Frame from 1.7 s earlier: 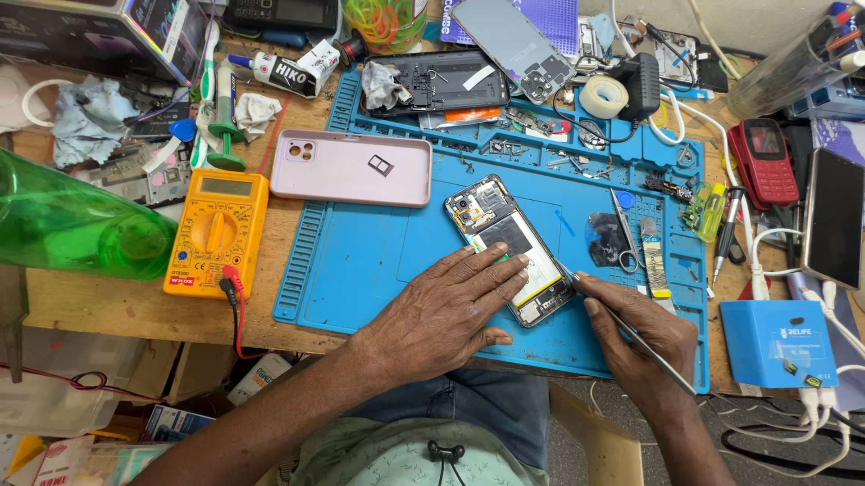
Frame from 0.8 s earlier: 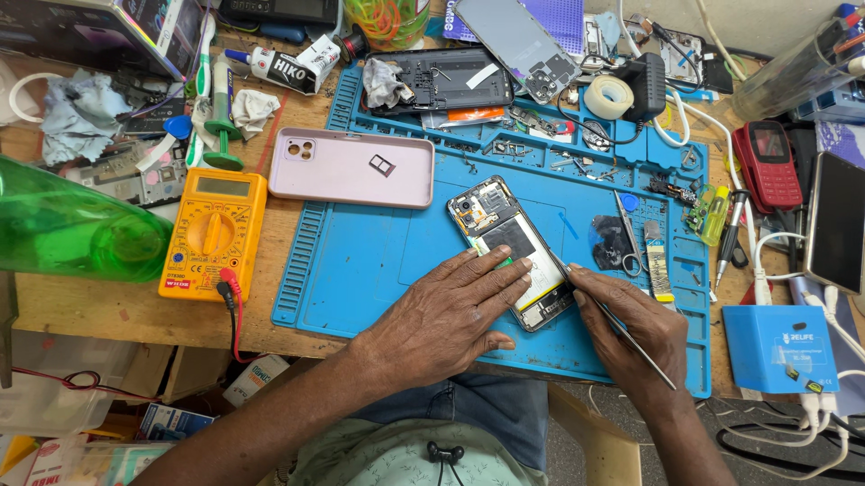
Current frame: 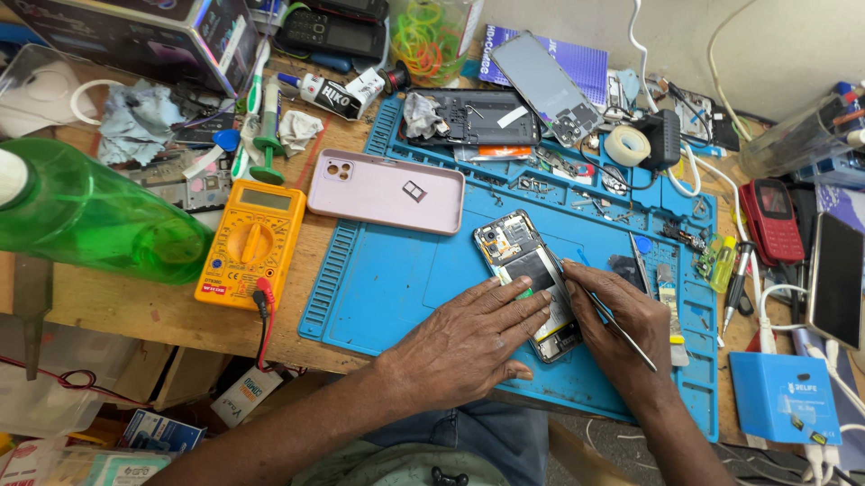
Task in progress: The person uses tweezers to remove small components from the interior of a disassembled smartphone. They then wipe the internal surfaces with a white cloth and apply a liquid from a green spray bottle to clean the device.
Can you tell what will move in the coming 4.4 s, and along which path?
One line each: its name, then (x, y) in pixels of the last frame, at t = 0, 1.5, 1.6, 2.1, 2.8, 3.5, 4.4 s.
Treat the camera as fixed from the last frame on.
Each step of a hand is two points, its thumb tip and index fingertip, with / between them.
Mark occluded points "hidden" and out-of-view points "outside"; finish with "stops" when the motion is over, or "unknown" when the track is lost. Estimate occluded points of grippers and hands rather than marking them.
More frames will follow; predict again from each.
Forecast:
disassembled smartphone: (531, 285) (531, 287) (533, 287) (533, 289) (535, 289) (537, 291) (546, 300)
metal tweezers: (605, 313) (593, 292) (598, 291) (599, 296) (601, 298) (615, 299) (618, 357)
left hand: (532, 383)/(542, 311) (535, 385)/(541, 316) (536, 386)/(544, 316) (535, 387)/(544, 317) (537, 387)/(546, 316) (538, 357)/(560, 298) (437, 337)/(443, 274)
right hand: (570, 288)/(568, 263) (561, 272)/(558, 251) (564, 272)/(561, 249) (564, 273)/(563, 254) (569, 274)/(567, 255) (583, 274)/(580, 255) (574, 358)/(588, 328)

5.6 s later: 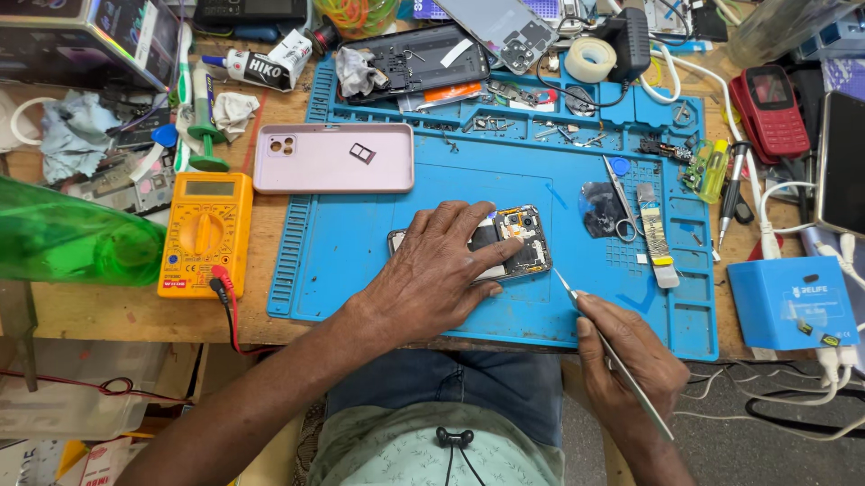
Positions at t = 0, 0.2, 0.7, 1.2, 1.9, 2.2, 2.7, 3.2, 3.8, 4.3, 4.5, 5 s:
metal tweezers: (612, 354) (606, 354) (600, 351) (597, 349) (589, 344) (587, 337) (629, 349) (644, 354) (625, 338) (606, 329) (602, 323) (598, 317)
left hand: (496, 292)/(518, 244) (498, 291)/(517, 244) (498, 287)/(517, 243) (497, 287)/(517, 241) (495, 287)/(514, 242) (495, 289)/(514, 245) (517, 255)/(546, 249) (553, 259)/(546, 255) (533, 404)/(517, 388) (496, 292)/(506, 227) (496, 287)/(499, 218) (493, 289)/(494, 223)
right hand: (580, 319)/(583, 298) (574, 322)/(578, 299) (570, 320)/(572, 299) (569, 312)/(572, 293) (562, 307)/(564, 288) (560, 301)/(563, 283) (603, 315)/(602, 297) (617, 319)/(621, 299) (590, 306)/(592, 285) (572, 296)/(575, 275) (571, 291)/(572, 270) (567, 287)/(568, 264)

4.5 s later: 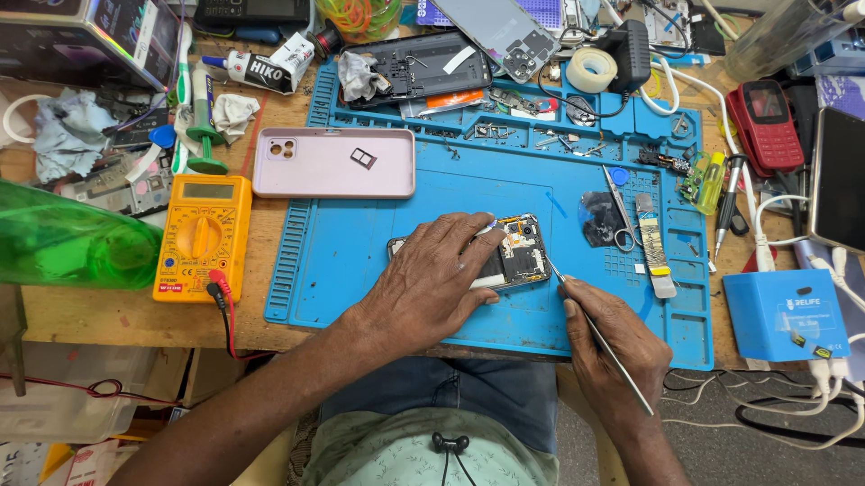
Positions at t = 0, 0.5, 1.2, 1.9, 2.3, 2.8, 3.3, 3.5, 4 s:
metal tweezers: (600, 337) (596, 331) (596, 320) (608, 316) (601, 320) (596, 315) (594, 310) (593, 304) (590, 294)
right hand: (569, 305)/(570, 284) (565, 301)/(567, 278) (563, 291)/(562, 268) (574, 280)/(574, 260) (568, 287)/(567, 268) (562, 285)/(562, 265) (562, 280)/(560, 258) (560, 276)/(562, 254) (559, 270)/(559, 249)

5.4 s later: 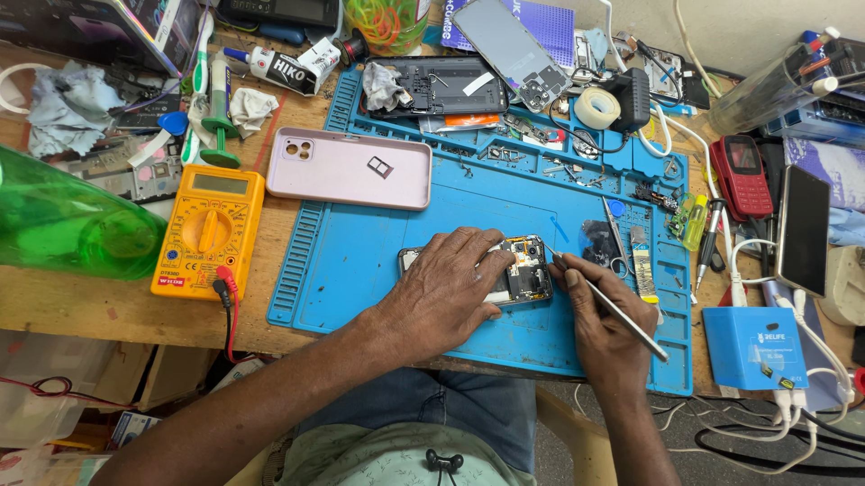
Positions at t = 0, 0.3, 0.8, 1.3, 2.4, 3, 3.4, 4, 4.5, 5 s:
disassembled smartphone: (476, 273) (475, 274) (476, 277) (484, 275) (490, 293) (487, 285) (486, 282) stops
metal tweezers: (605, 301) (615, 288) (623, 277) (638, 280) (658, 343) (624, 319) (614, 317) (617, 308) (620, 293) (630, 279)
left hand: (493, 317)/(508, 256) (493, 321)/(507, 256) (495, 322)/(510, 255) (501, 318)/(515, 248) (561, 261)/(563, 261) (566, 225)/(559, 224) (531, 226)/(535, 223) (529, 237)/(532, 235) stops
right hand: (571, 274)/(566, 257) (578, 264)/(566, 252) (588, 257)/(572, 247) (609, 259)/(587, 247) (627, 312)/(622, 291) (589, 293)/(590, 271) (580, 289)/(580, 267) (579, 281)/(575, 262) (582, 273)/(572, 257) (595, 259)/(577, 250)

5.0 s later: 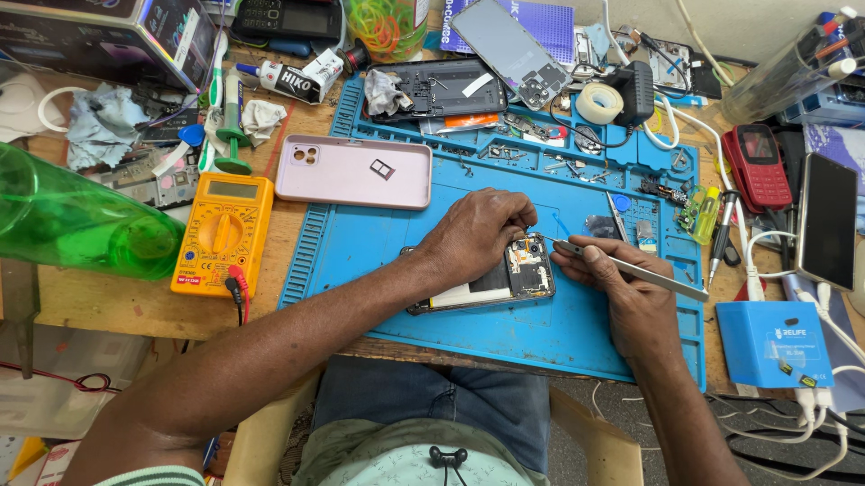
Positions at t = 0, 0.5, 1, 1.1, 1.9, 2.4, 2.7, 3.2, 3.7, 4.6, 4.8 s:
disassembled smartphone: (478, 274) (479, 274) (478, 274) (477, 274) (469, 281) (519, 288) (510, 291) (496, 277) (493, 276) (492, 268) (486, 265)
metal tweezers: (624, 267) (626, 290) (619, 291) (619, 289) (623, 284) (643, 291) (636, 293) (651, 288) (642, 283) (599, 300) (597, 296)
left hand: (523, 231)/(527, 227) (524, 230)/(527, 226) (524, 230)/(526, 226) (523, 230)/(527, 225) (526, 242)/(526, 236) (544, 244)/(546, 236) (538, 239)/(534, 233) (544, 218)/(538, 213) (543, 215)/(537, 214) (472, 248)/(451, 250) (445, 244)/(449, 238)
right hand: (589, 248)/(573, 241) (589, 269)/(579, 254) (581, 269)/(573, 254) (580, 269)/(573, 254) (589, 258)/(576, 243) (624, 269)/(612, 253) (613, 275)/(604, 255) (622, 259)/(610, 242) (611, 259)/(600, 243) (558, 272)/(557, 248) (560, 270)/(558, 247)

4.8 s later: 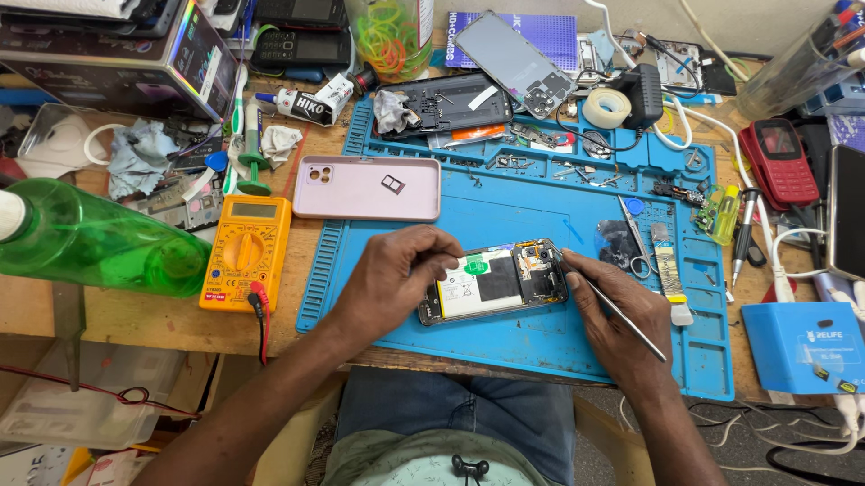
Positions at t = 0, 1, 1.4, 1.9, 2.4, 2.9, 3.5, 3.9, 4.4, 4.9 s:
disassembled smartphone: (492, 281) (461, 285) (461, 285) (459, 265) (464, 265) (464, 267) (465, 268) (475, 273) stops
metal tweezers: (612, 306) (606, 307) (604, 307) (594, 300) (595, 300) (593, 294) (600, 286) (627, 291) (618, 297) (608, 292)
left hand: (454, 261)/(458, 254) (393, 343)/(397, 329) (483, 382)/(474, 370) (475, 324)/(471, 254) (470, 315)/(467, 255) (471, 318)/(468, 250) (474, 286)/(487, 240) (528, 237)/(520, 237) (516, 236)/(519, 234) (512, 325)/(516, 242)

